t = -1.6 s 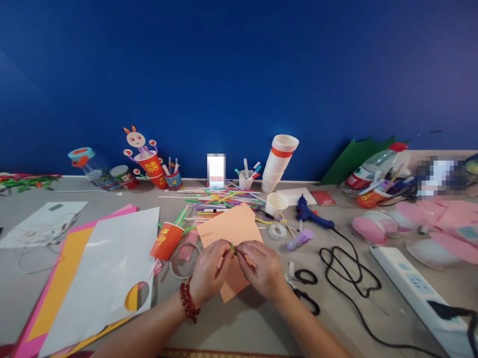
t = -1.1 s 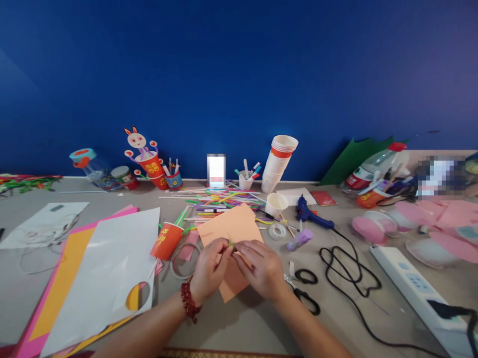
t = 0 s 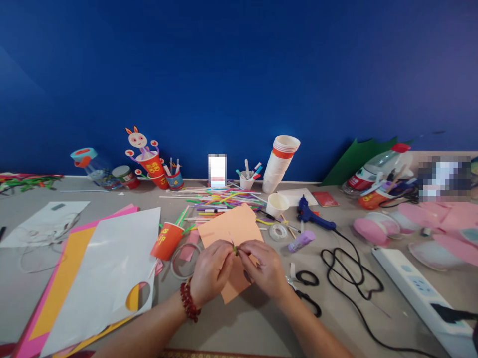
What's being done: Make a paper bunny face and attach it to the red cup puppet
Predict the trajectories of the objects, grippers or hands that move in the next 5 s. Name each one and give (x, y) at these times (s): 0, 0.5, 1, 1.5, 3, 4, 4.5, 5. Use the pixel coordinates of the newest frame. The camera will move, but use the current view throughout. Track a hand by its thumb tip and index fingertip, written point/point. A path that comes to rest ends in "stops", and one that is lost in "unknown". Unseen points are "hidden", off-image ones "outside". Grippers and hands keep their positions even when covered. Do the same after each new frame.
left hand: (231, 254)/(236, 259) (232, 249)/(233, 257) (232, 251)/(233, 258) (232, 251)/(233, 258) (229, 245)/(232, 250) (231, 242)/(237, 242) (230, 242)/(231, 242) (232, 250)/(233, 244)
right hand: (242, 251)/(237, 255) (239, 256)/(234, 253) (241, 255)/(234, 254) (243, 254)/(238, 259) (244, 249)/(248, 253) (239, 253)/(243, 256) (247, 245)/(249, 248) (249, 242)/(252, 241)

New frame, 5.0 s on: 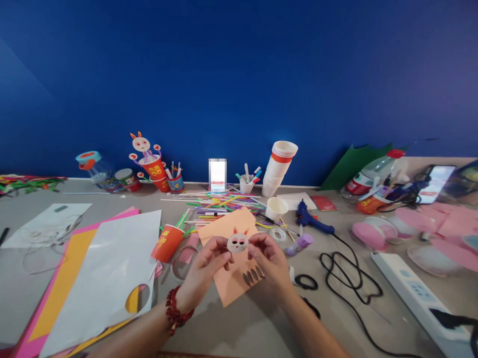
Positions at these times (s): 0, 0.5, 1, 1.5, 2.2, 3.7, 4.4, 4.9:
white paper bunny face: (238, 244) (238, 243) (244, 237) (243, 262) hidden (249, 244) stops
red paper cup puppet with green straws: (167, 244) (167, 244) (171, 240) (201, 261) (228, 266) (237, 314) (237, 308) (238, 310)
left hand: (231, 252)/(233, 247) (228, 261)/(229, 238) (180, 238)/(169, 212) (206, 259)/(182, 226) (234, 266)/(214, 234) (248, 260)/(249, 260) (251, 253)/(252, 250) (250, 255)/(255, 251)
right hand: (248, 244)/(251, 243) (251, 248)/(252, 253) (254, 242)/(255, 246) (253, 264)/(256, 263) (254, 291)/(260, 292) (259, 247)/(266, 250) (260, 243)/(268, 246) (255, 244)/(263, 247)

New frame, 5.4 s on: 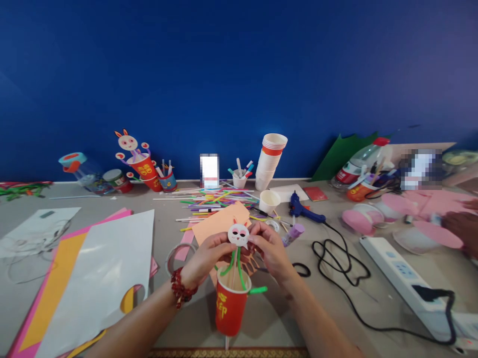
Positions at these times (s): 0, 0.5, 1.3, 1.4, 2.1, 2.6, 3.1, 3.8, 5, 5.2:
white paper bunny face: (238, 235) (238, 236) (232, 231) (230, 230) (216, 214) (220, 214) (222, 214) stops
red paper cup puppet with green straws: (232, 301) (231, 302) (228, 296) (228, 294) (223, 264) stops
left hand: (241, 245)/(247, 241) (244, 243)/(247, 242) (238, 238)/(242, 236) (235, 235)/(239, 233) (221, 221)/(222, 211) (227, 217)/(227, 212) (228, 220)/(230, 215) stops
right hand: (247, 237)/(254, 240) (247, 237)/(254, 240) (244, 235)/(247, 239) (242, 238)/(244, 242) (224, 284)/(227, 226) (225, 285)/(228, 225) (227, 283)/(229, 226) (227, 282)/(229, 227) (225, 286)/(230, 228) (226, 282)/(230, 227)

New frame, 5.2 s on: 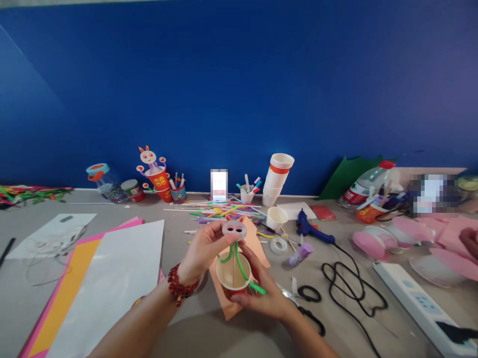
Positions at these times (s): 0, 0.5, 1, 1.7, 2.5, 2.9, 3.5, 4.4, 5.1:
white paper bunny face: (234, 231) (234, 228) (237, 225) (246, 219) (240, 219) (236, 226) (235, 224) (232, 225) (234, 221)
red paper cup puppet with green straws: (234, 278) (234, 278) (235, 276) (236, 273) (234, 269) (233, 273) (236, 281) (244, 294) (241, 279)
left hand: (239, 232)/(241, 227) (237, 229)/(239, 223) (238, 230)/(236, 217) (232, 287)/(233, 250) (217, 266)/(221, 250) (213, 253)/(219, 250) (212, 259)/(219, 255) (221, 268)/(227, 271) (220, 255)/(220, 254)
right hand: (234, 298)/(239, 242) (235, 298)/(240, 242) (236, 296)/(241, 240) (240, 289)/(244, 236) (237, 281)/(244, 238) (236, 288)/(238, 243) (241, 290)/(240, 241) (255, 291)/(236, 247) (244, 287)/(243, 242)

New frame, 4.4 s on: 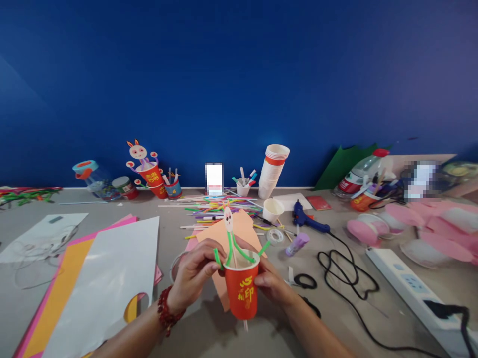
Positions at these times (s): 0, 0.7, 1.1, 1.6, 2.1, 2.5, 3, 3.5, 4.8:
white paper bunny face: (228, 219) (231, 215) (234, 215) (236, 213) (233, 216) (233, 215) (233, 217) (230, 219) (235, 218)
red paper cup puppet with green straws: (242, 286) (238, 272) stops
left hand: (218, 262)/(224, 265) (216, 249)/(217, 249) (221, 257)/(220, 250) (219, 253)/(216, 246) (218, 246)/(224, 249) (222, 249)/(225, 245) (227, 247)/(229, 247) (225, 246)/(228, 246) (230, 246)/(226, 249)
right hand: (253, 283)/(233, 241) (242, 280)/(239, 235) (242, 280)/(241, 235) (241, 280)/(240, 235) (240, 279)/(240, 236) (239, 279)/(238, 238) (239, 281)/(238, 239) stops

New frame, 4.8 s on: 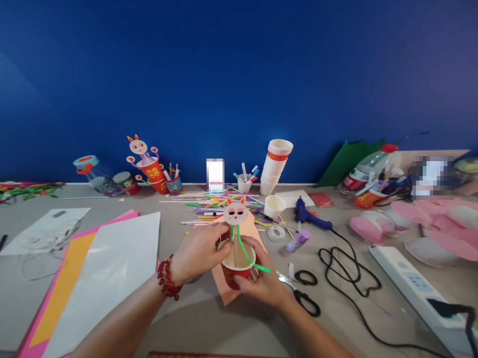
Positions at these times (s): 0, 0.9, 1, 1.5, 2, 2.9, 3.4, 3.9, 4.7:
white paper bunny face: (235, 214) (238, 211) (239, 211) (244, 207) (237, 211) (226, 224) (231, 219) (233, 215) (232, 209)
red paper cup puppet with green straws: (238, 266) (240, 264) (241, 264) (243, 266) (242, 273) (241, 288) (244, 285) (246, 281) (238, 267)
left hand: (229, 242)/(226, 245) (229, 237)/(229, 239) (227, 235)/(229, 235) (219, 240)/(224, 241) (223, 245)/(227, 244) (217, 275)/(223, 275) (220, 273)/(220, 263) (226, 265)/(226, 259) (227, 231)/(228, 223)
right hand: (238, 277)/(238, 239) (240, 270)/(242, 234) (241, 269)/(244, 233) (246, 270)/(246, 229) (248, 276)/(245, 229) (255, 295)/(236, 240) (256, 293)/(239, 239) (257, 286)/(242, 233) (238, 273)/(241, 231)

